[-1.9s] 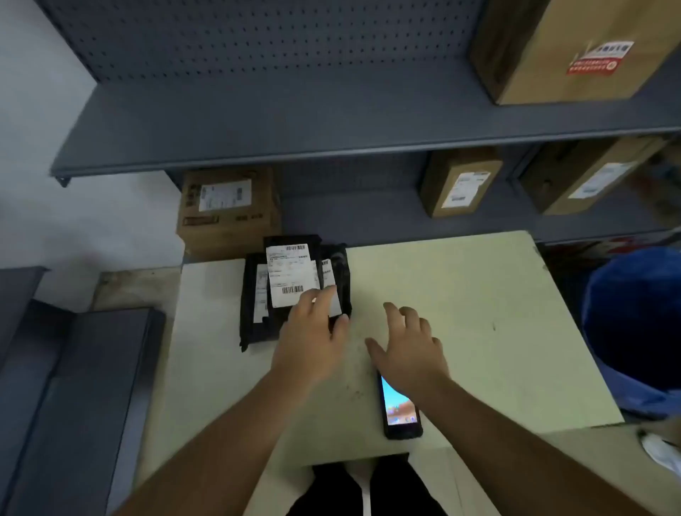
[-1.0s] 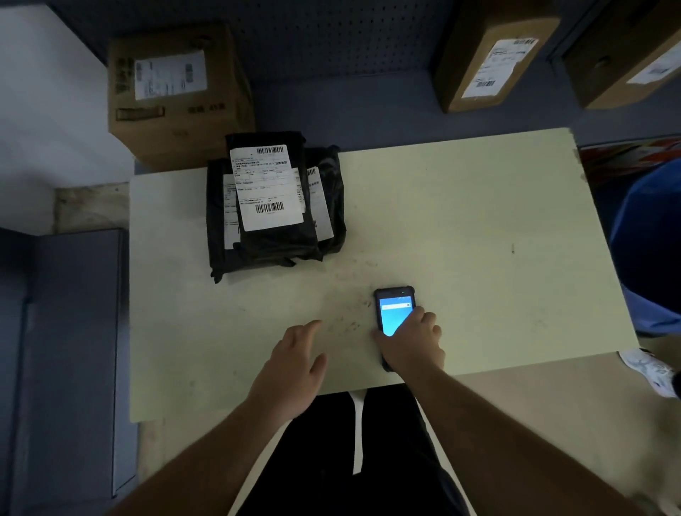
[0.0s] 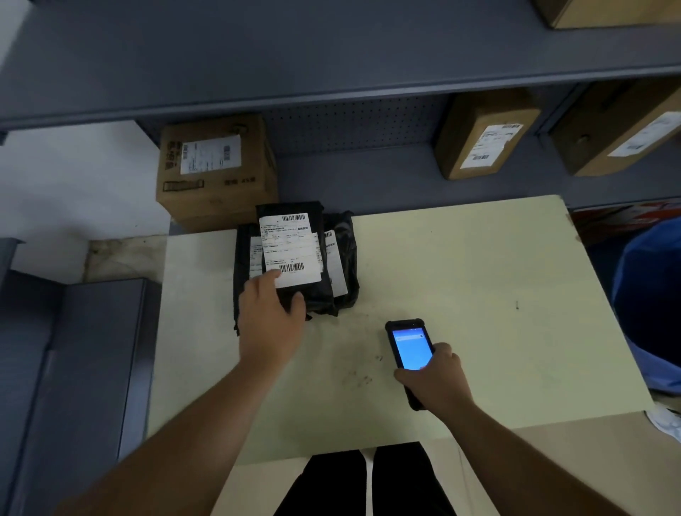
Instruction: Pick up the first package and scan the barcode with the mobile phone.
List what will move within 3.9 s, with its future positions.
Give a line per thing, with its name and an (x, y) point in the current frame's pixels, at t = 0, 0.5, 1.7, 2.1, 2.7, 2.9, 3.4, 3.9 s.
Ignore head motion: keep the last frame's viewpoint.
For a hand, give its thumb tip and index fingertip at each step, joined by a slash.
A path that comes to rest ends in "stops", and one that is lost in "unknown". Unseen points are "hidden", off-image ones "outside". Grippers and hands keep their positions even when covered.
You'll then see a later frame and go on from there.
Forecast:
black mobile phone: (415, 362) (395, 341) (436, 336) (440, 337) (437, 343) (434, 345) (443, 346) (509, 328)
black mailer bag with layered white labels: (294, 253) (294, 251) (317, 249) (319, 252) (342, 254) (342, 254) (351, 255) (413, 252)
left hand: (297, 295)/(276, 273) (317, 279)/(260, 277) (323, 285)/(290, 281) (326, 299)/(309, 288) (351, 312)/(321, 289) (350, 313)/(323, 290) (363, 313)/(338, 291) (422, 295)/(418, 289)
right hand: (397, 376)/(426, 358) (378, 348)/(397, 329) (413, 348)/(427, 325) (418, 355)/(432, 328) (409, 360)/(427, 334) (408, 358)/(428, 338) (415, 360)/(436, 338) (477, 342)/(491, 327)

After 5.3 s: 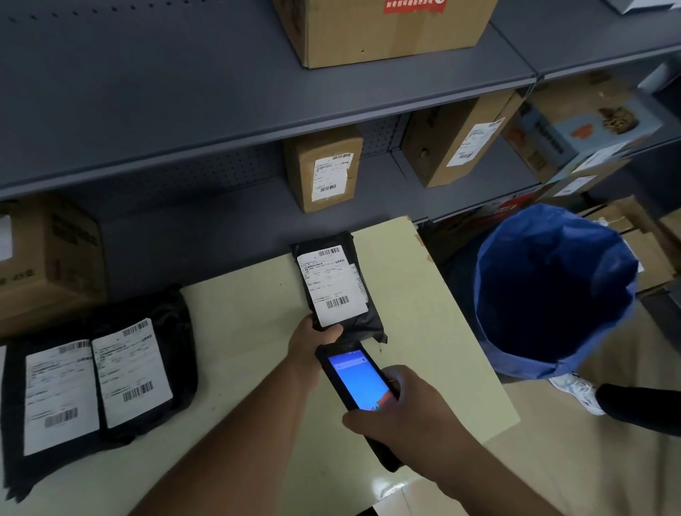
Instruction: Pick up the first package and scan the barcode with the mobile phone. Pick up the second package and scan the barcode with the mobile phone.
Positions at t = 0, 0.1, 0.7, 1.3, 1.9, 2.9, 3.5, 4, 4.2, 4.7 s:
black mobile phone: (370, 402) (367, 406) (261, 440) outside outside outside outside outside (121, 515) (140, 508)
wide black mailer bag with white label: (53, 404) (53, 404) (53, 404) (53, 404) (59, 394) (48, 415) outside (74, 367) (89, 362) (97, 361)
left hand: (342, 328)/(337, 322) (341, 331)/(333, 320) (238, 344)/(242, 353) (75, 423)/(48, 408) (86, 426)/(28, 441) (56, 468)/(53, 466) (8, 483)/outside (84, 440)/(63, 412) (100, 432)/(71, 408) (111, 428)/(79, 405)
right hand: (353, 414)/(371, 392) (346, 422)/(367, 396) (237, 469)/(265, 425) outside/(122, 490) outside/(100, 499) outside/(102, 511) outside outside/(128, 500) outside/(144, 498) outside/(162, 493)

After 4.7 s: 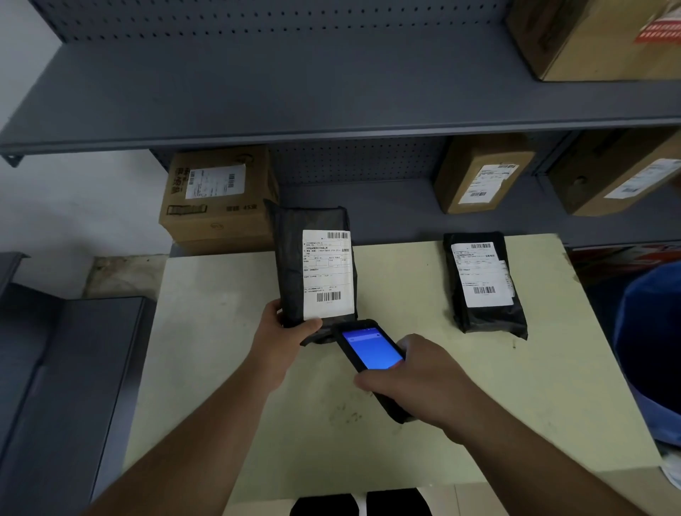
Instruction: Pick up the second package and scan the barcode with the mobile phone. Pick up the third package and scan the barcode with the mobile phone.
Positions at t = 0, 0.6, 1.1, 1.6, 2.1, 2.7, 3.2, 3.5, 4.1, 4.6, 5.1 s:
black mobile phone: (381, 367) (415, 360) (468, 352) (501, 353) (504, 356) (426, 359) (391, 365) (397, 363) (414, 364) (415, 373) (393, 388)
wide black mailer bag with white label: (316, 273) (353, 271) (408, 277) (431, 275) (439, 276) (428, 281) stops
crinkled black mailer bag with white label: (325, 288) (325, 288) (325, 288) (325, 288) (325, 288) (325, 288) (323, 290) (326, 288) (342, 287) (346, 294) (336, 291)
left hand: (318, 323)/(295, 302) (355, 314)/(336, 301) (407, 315)/(397, 316) (434, 310)/(418, 311) (438, 310)/(418, 300) (355, 304)/(329, 286) (337, 318)/(291, 322) (342, 322)/(299, 324) (340, 322)/(325, 317) (344, 335)/(329, 325) (327, 343)/(314, 325)
right hand: (358, 380)/(386, 367) (394, 369)/(417, 359) (451, 359)/(470, 354) (485, 358)/(503, 354) (489, 360)/(507, 358) (412, 368)/(430, 358) (373, 374)/(395, 362) (380, 372)/(399, 357) (398, 373)/(419, 360) (398, 384)/(420, 373) (373, 397)/(400, 388)

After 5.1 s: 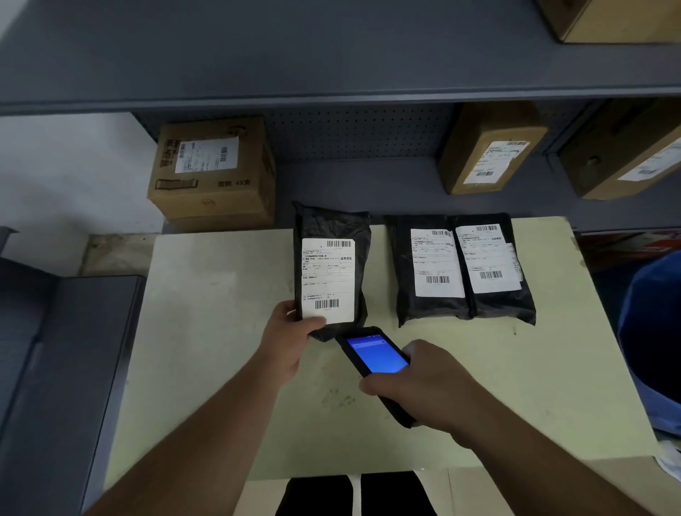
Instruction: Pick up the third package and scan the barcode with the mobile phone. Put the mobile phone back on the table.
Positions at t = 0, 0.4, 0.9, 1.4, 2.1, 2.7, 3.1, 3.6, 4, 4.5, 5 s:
black mobile phone: (386, 373) (370, 378) (370, 374) (428, 363) (533, 369) (537, 380) (489, 382) (415, 387) (393, 397) (384, 411) (381, 412)
crinkled black mailer bag with white label: (331, 272) (325, 276) (324, 274) (379, 255) (463, 258) (475, 257) (468, 260) stops
left hand: (320, 326)/(308, 307) (313, 330)/(300, 310) (314, 326)/(301, 308) (371, 308)/(359, 290) (465, 304)/(460, 286) (472, 293)/(471, 285) (441, 301)/(433, 292) (345, 334)/(337, 325) (330, 365)/(322, 351) (325, 396)/(319, 377) (321, 406)/(320, 386)
right hand: (365, 383)/(394, 374) (347, 391)/(376, 377) (348, 386)/(376, 373) (407, 374)/(430, 365) (518, 373)/(537, 373) (522, 382)/(542, 383) (472, 389)/(492, 383) (396, 400)/(423, 386) (375, 410)/(403, 398) (363, 423)/(396, 407) (360, 427)/(400, 408)

